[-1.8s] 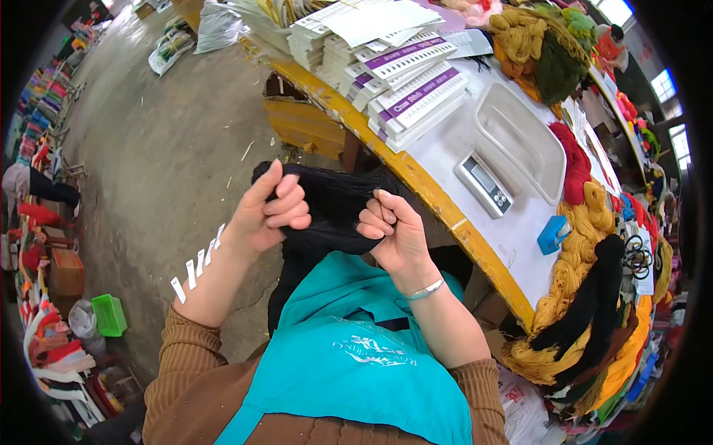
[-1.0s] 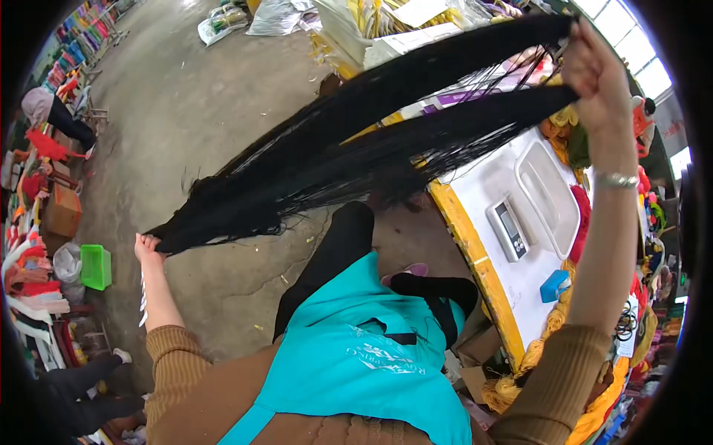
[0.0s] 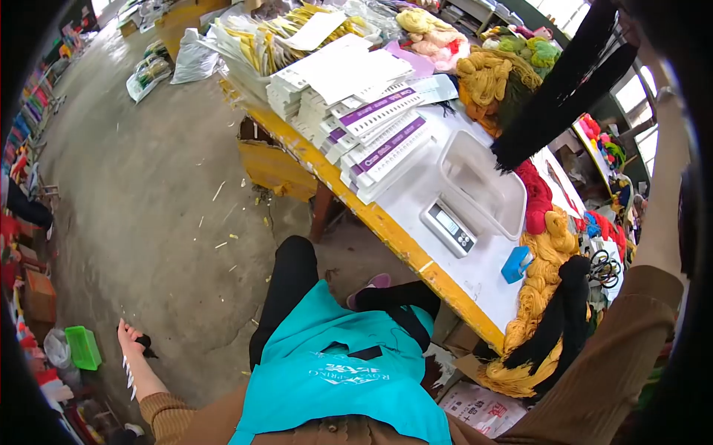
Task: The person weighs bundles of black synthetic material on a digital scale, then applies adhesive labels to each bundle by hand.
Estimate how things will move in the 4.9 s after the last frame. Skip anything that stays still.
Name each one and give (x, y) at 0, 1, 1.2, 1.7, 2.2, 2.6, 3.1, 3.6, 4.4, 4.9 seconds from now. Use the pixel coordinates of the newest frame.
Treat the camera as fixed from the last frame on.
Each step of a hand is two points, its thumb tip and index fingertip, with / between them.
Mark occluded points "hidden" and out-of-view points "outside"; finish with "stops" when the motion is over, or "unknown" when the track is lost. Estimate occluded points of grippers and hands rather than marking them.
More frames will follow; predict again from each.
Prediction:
black thread bundle: (563, 95) (488, 184) (487, 187) (487, 187) (488, 182) (496, 199) (491, 200) (489, 198) (536, 158) (576, 120)
black thread bundle: (146, 345) (230, 278) (230, 266) (244, 256) (297, 218) (439, 208) (434, 202) (431, 214) (342, 223) (196, 253)
left hand: (119, 316)/(124, 326) (200, 258)/(201, 272) (206, 252)/(205, 263) (191, 224)/(215, 222) (303, 200)/(324, 206) (476, 211)/(472, 218) (472, 215)/(470, 218) (460, 210)/(463, 215) (303, 136)/(313, 150) (119, 234)/(122, 239)

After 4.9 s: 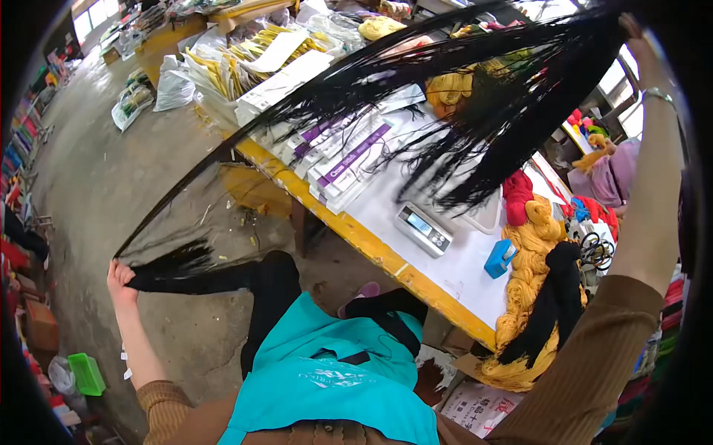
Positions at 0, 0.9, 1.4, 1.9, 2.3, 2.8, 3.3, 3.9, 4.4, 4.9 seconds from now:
black thread bundle: (535, 100) (500, 123) (445, 177) (449, 185) (449, 185) (446, 177) (541, 166) (360, 298) (389, 312) (395, 331)
black thread bundle: (184, 274) (162, 326) (180, 291) (193, 278) (211, 271) (218, 272) (217, 273) (335, 257) (363, 279) (290, 275)
small white label: (355, 238) (355, 238) (355, 238) (355, 238) (355, 238) (355, 238) (355, 238) (355, 238) (355, 238) (322, 298)
left hand: (111, 259)/(113, 263) (109, 305)/(112, 301) (128, 275)/(138, 263) (140, 254)/(157, 237) (162, 249)/(176, 234) (159, 246)/(187, 227) (148, 242)/(171, 195) (365, 270)/(369, 289) (395, 302)/(385, 321) (399, 332)/(375, 342)

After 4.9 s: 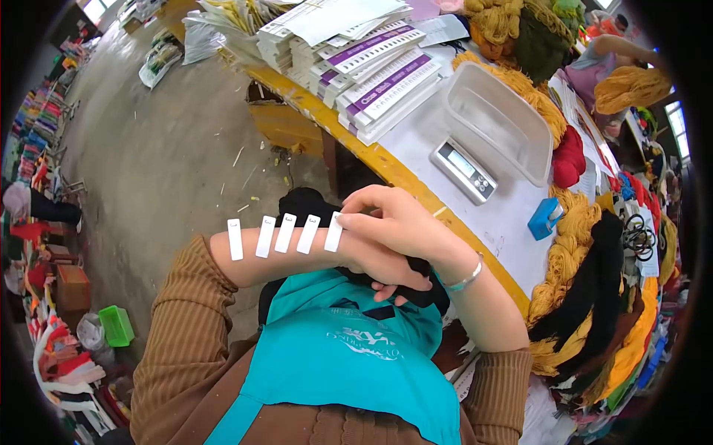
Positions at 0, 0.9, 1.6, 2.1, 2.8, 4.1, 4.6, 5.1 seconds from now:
black thread bundle: (421, 284) (424, 266) (438, 240) (432, 261) (429, 237) (418, 228) (417, 234) (420, 228)
black thread bundle: (306, 208) (388, 200) (370, 211) (388, 203) (350, 218) (375, 209) stops
small white label: (333, 233) (436, 240) (433, 223) (431, 232) (433, 217) (430, 227) (428, 229) (434, 224)
left hand: (427, 285)/(398, 294) (422, 233)/(402, 254) (419, 231)/(423, 217) (422, 229)/(418, 241) (415, 229)/(415, 227) (409, 226)/(402, 233) (406, 227)/(399, 236) (410, 222)/(403, 231)
right hand: (353, 222)/(352, 216) (427, 244)/(441, 203) (443, 220)/(433, 199) (422, 253)/(423, 246) (431, 235)/(432, 216) (550, 220)/(549, 223) (549, 227)/(550, 231) (542, 232)/(539, 234)

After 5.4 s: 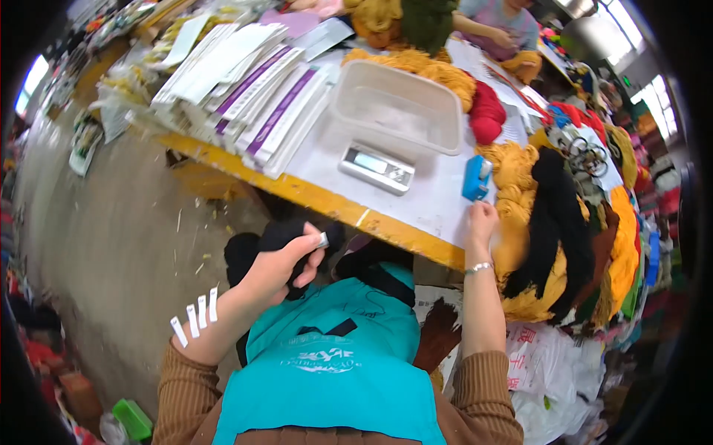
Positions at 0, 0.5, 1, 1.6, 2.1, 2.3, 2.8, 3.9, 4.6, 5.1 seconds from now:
black thread bundle: (331, 237) (330, 226) (319, 224) (329, 244) (347, 272) (362, 277) (417, 307) hidden hidden hidden
black thread bundle: (281, 237) (280, 237) (274, 253) (270, 248) (281, 259) (284, 254) (254, 252) (261, 265) (243, 254) (226, 204)
small white label: (323, 240) (323, 234) (317, 232) (321, 248) (338, 272) (351, 273) (463, 321) hidden hidden hidden
piece of clear tape: (480, 201) (326, 239) (318, 234) hidden hidden hidden hidden hidden hidden hidden
left hand: (315, 238)/(317, 249) (317, 238)/(323, 244) (316, 242)/(316, 232) (304, 260)/(319, 257) (319, 269)/(333, 227) (313, 285)/(336, 247) (277, 247)/(294, 228) (243, 254)/(267, 252) (176, 223)/(183, 252) (93, 311)/(99, 318)
right hand: (475, 203)/(472, 206) (338, 243)/(335, 247) (324, 237)/(326, 245) (323, 258)/(338, 199) (337, 285)/(342, 275) (397, 293)/(399, 284) (520, 341)/(521, 336) (279, 248)/(266, 242) (279, 208)/(275, 221) (230, 58)/(230, 93)

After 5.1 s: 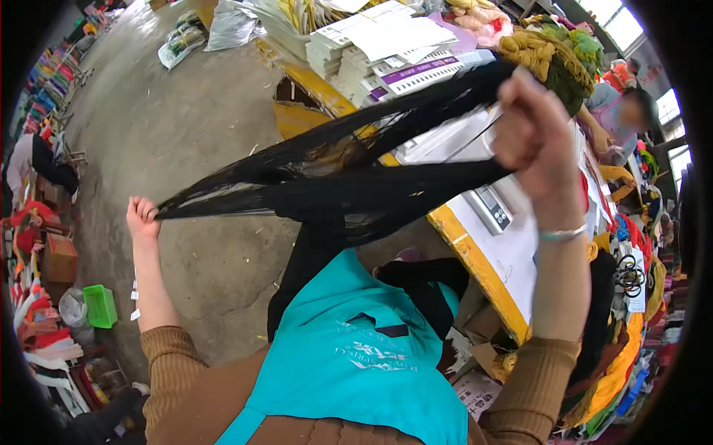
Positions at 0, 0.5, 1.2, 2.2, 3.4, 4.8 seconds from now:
black thread bundle: (373, 167) (512, 97) (547, 149) (525, 168) stops
thin black thread bundle: (184, 207) (210, 257) (183, 279) hidden (373, 199) (354, 193)
left hand: (131, 195)/(135, 205) (137, 268)/(144, 271) (172, 255)/(169, 267) (333, 233)/(330, 231) (368, 155)/(406, 180) (356, 197)/(373, 224)

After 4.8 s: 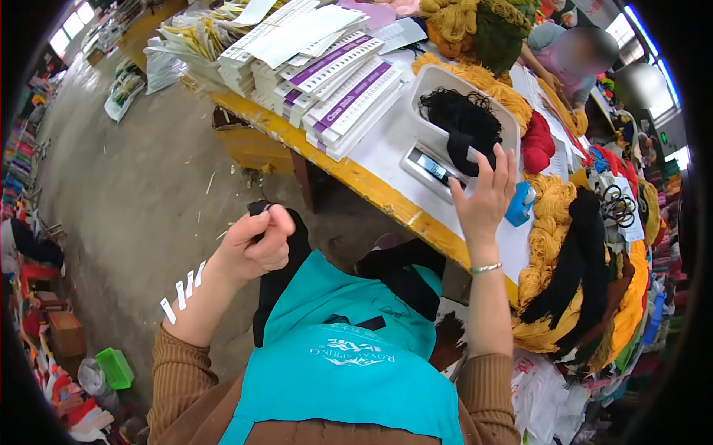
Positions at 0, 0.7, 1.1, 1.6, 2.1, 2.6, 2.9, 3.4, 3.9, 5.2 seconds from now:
black thread bundle: (462, 126) (532, 84) (562, 72) (366, 243) (375, 289) (374, 270) (391, 263) (381, 258) (397, 253) (398, 264)
thin black thread bundle: (262, 211) (203, 243) (194, 243) (312, 196) hidden hidden hidden (347, 221) (341, 238) (329, 253)
small white label: (200, 274) (200, 274) (200, 274) (200, 274) (200, 274) (324, 259) (392, 259) (383, 248) (394, 251) (397, 255)
left hand: (266, 215)/(287, 237) (158, 224)/(189, 187) (129, 205)/(155, 143) (358, 192)/(372, 215) (402, 275)/(393, 299) (389, 254)/(386, 282) (392, 243)/(385, 266) (380, 227)/(377, 242) (387, 251)/(387, 239) (386, 260)/(383, 256)

